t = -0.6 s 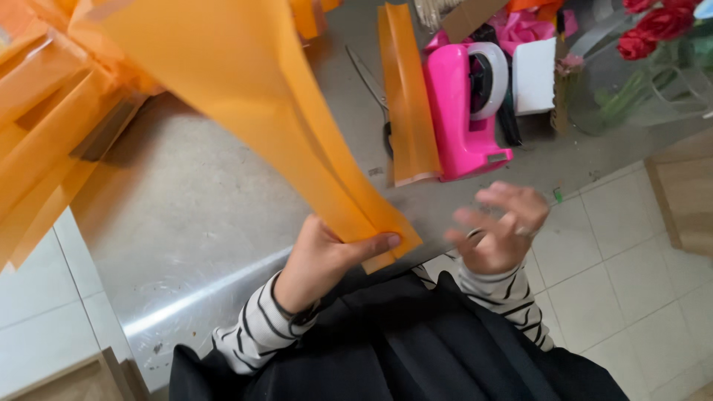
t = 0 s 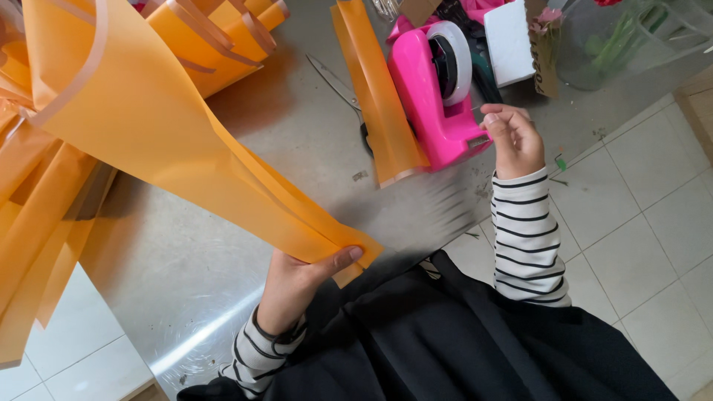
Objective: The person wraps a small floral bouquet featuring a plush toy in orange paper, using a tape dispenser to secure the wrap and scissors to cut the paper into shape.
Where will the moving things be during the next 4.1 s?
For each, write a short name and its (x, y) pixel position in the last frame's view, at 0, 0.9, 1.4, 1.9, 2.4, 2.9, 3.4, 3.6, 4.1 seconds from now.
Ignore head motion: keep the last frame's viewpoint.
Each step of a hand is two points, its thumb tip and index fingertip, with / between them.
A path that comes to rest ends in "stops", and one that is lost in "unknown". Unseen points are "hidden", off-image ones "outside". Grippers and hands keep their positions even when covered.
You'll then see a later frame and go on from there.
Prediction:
folded orange wrapping paper sheet: (173, 143) (133, 218) (119, 273) (122, 287) (121, 277) (122, 267) (130, 266) (126, 261) (120, 276)
left hand: (359, 256)/(345, 232) (335, 221)/(309, 200) (314, 219)/(286, 203) (328, 231)/(309, 217) (310, 223)/(304, 221) (319, 226)/(294, 211) (324, 228)/(297, 211) (327, 228)/(305, 212) (330, 230)/(305, 214)
right hand: (488, 117)/(482, 129) (416, 209)/(418, 214) (333, 238)/(340, 234) (331, 229)/(346, 231) (488, 125)/(483, 125) (487, 132)/(493, 142) (486, 147)/(471, 153) (447, 190)/(440, 196) (345, 242)/(357, 169)

